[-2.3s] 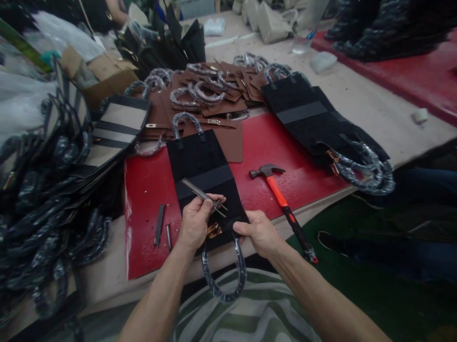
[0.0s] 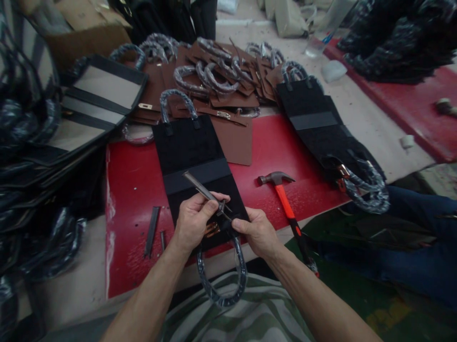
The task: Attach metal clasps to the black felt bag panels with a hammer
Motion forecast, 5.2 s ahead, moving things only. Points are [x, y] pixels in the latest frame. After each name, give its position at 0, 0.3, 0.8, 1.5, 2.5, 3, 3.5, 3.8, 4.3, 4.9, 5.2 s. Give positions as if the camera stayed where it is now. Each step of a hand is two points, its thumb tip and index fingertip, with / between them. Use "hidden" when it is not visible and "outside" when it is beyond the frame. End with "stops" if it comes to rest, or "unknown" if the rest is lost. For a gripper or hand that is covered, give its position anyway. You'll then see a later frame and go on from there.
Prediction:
black felt bag panel with handles and gold clasp: [198, 179] [197, 178] [197, 178] [200, 183] [195, 182] [191, 184] [188, 183] [186, 184] [188, 185] [193, 184] [193, 184]
two-pronged metal punch tool: [207, 194] [208, 194] [209, 195] [209, 194] [209, 196] [207, 197] [205, 195] [206, 195] [212, 203] [212, 205] [217, 206]
left hand: [218, 199]/[223, 197] [219, 201]/[224, 198] [222, 203]/[225, 199] [222, 202]/[226, 199] [222, 205]/[227, 202] [219, 204]/[224, 201] [218, 203]/[222, 201] [218, 205]/[223, 202] [222, 212]/[225, 207] [223, 213]/[227, 208] [226, 215]/[230, 211]
right hand: [232, 223]/[229, 221] [232, 223]/[230, 222] [232, 223]/[230, 222] [241, 232]/[237, 234] [236, 228]/[234, 230] [233, 226]/[234, 227] [233, 228]/[233, 227] [232, 226]/[232, 225] [233, 233]/[229, 229] [234, 233]/[231, 229] [237, 228]/[232, 225]

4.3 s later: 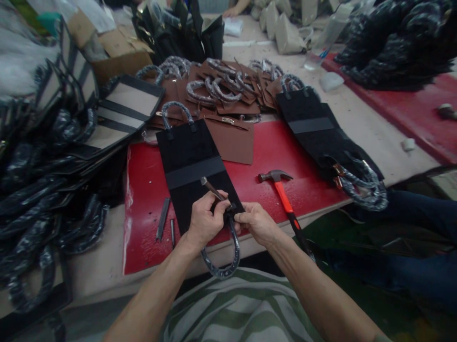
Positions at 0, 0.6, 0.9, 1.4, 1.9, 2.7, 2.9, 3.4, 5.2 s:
black felt bag panel with handles and gold clasp: [196, 177] [200, 176] [201, 176] [201, 180] [203, 181] [201, 185] [201, 186] [200, 186] hidden
two-pronged metal punch tool: [216, 193] [217, 194] [221, 196] [228, 204] [224, 207] [208, 207] [203, 206] [202, 197] [236, 201]
left hand: [225, 200]/[228, 197] [226, 202]/[230, 198] [229, 204]/[232, 201] [233, 210]/[236, 205] [231, 212]/[233, 206] [221, 213]/[223, 210] [216, 207]/[217, 205] [215, 195]/[214, 199] [246, 203]/[243, 203]
right hand: [235, 219]/[231, 217] [236, 220]/[233, 217] [239, 217]/[234, 215] [247, 215]/[247, 218] [247, 214]/[241, 210] [233, 229]/[231, 221] [233, 230]/[230, 224] [233, 225]/[231, 221] unknown

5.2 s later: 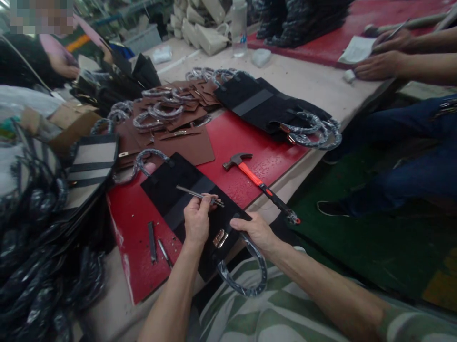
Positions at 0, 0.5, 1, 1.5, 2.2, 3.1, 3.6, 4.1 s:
black felt bag panel with handles and gold clasp: hidden [190, 209] [188, 205] [188, 207] [187, 206] [183, 205] stops
two-pronged metal punch tool: [201, 197] [199, 194] [200, 192] [202, 194] [199, 200] [193, 210] [190, 212] [190, 199]
left hand: [208, 194]/[211, 196] [209, 191]/[212, 195] [208, 189]/[212, 194] [210, 193]/[214, 194] [208, 199]/[213, 199] [204, 210]/[208, 208] [201, 211]/[204, 209] [199, 195]/[204, 197]

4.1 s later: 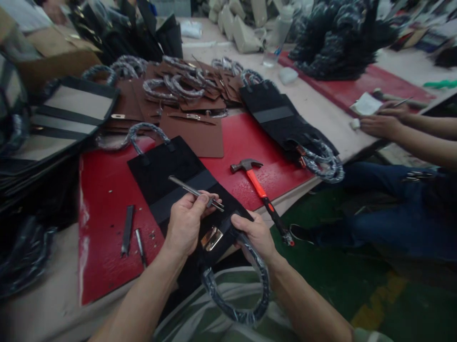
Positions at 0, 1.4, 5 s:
black felt bag panel with handles and gold clasp: [186, 198] [195, 200] hidden
two-pronged metal punch tool: [196, 193] [212, 200] [145, 208]
left hand: [211, 192]/[210, 195] [223, 202]/[225, 202] unknown
right hand: [232, 215]/[231, 222] [242, 225]/[237, 218] unknown

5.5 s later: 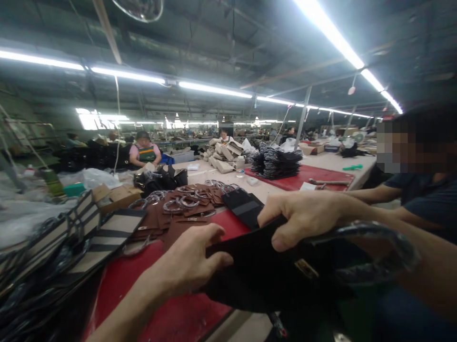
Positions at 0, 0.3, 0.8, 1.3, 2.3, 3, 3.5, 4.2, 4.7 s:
black felt bag panel with handles and gold clasp: [268, 271] [297, 291] [231, 276] [220, 314] outside outside outside outside outside
left hand: [232, 256]/[229, 240] [246, 281]/[249, 278] [212, 269]/[211, 266] [198, 297]/[201, 289] outside outside outside outside outside
right hand: [277, 250]/[270, 252] [255, 163]/[250, 184] [278, 188]/[253, 206] [214, 242]/[221, 247] [184, 316]/[203, 323] outside [180, 335]/outside outside outside

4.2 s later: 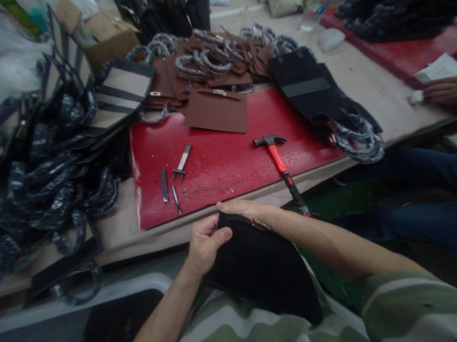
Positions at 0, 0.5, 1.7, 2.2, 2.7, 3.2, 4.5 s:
black felt bag panel with handles and gold clasp: [263, 266] [259, 266] [262, 256] [259, 258] [259, 259] [259, 259] [262, 255]
left hand: [233, 228]/[232, 229] [230, 227]/[231, 232] [234, 216]/[229, 219] [228, 218]/[226, 216] [231, 218]/[226, 217] [229, 226]/[228, 221] [234, 222]/[230, 221]
right hand: [214, 204]/[228, 224] [216, 202]/[237, 216] [217, 195]/[239, 210] [216, 195]/[240, 208] [217, 196]/[239, 208] [217, 196]/[239, 210] [219, 192]/[241, 206]

